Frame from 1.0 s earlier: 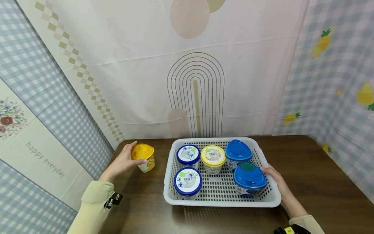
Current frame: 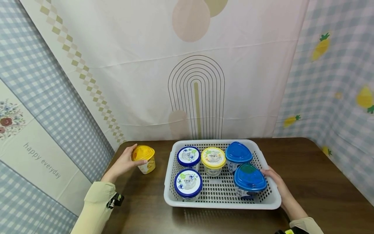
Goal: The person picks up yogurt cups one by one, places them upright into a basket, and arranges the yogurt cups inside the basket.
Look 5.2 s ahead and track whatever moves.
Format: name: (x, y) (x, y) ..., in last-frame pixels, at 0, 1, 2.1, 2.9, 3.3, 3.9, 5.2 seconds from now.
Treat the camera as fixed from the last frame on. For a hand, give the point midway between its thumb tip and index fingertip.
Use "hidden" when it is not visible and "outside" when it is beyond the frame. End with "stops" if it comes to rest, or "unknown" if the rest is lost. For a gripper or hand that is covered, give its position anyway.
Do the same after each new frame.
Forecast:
yogurt cup with yellow triangular lid: (144, 159) (144, 159) (144, 159) (142, 155) (141, 150) (145, 144) (160, 134)
left hand: (143, 151) (143, 152) (142, 152) (139, 147) (139, 143) (142, 137) (158, 128)

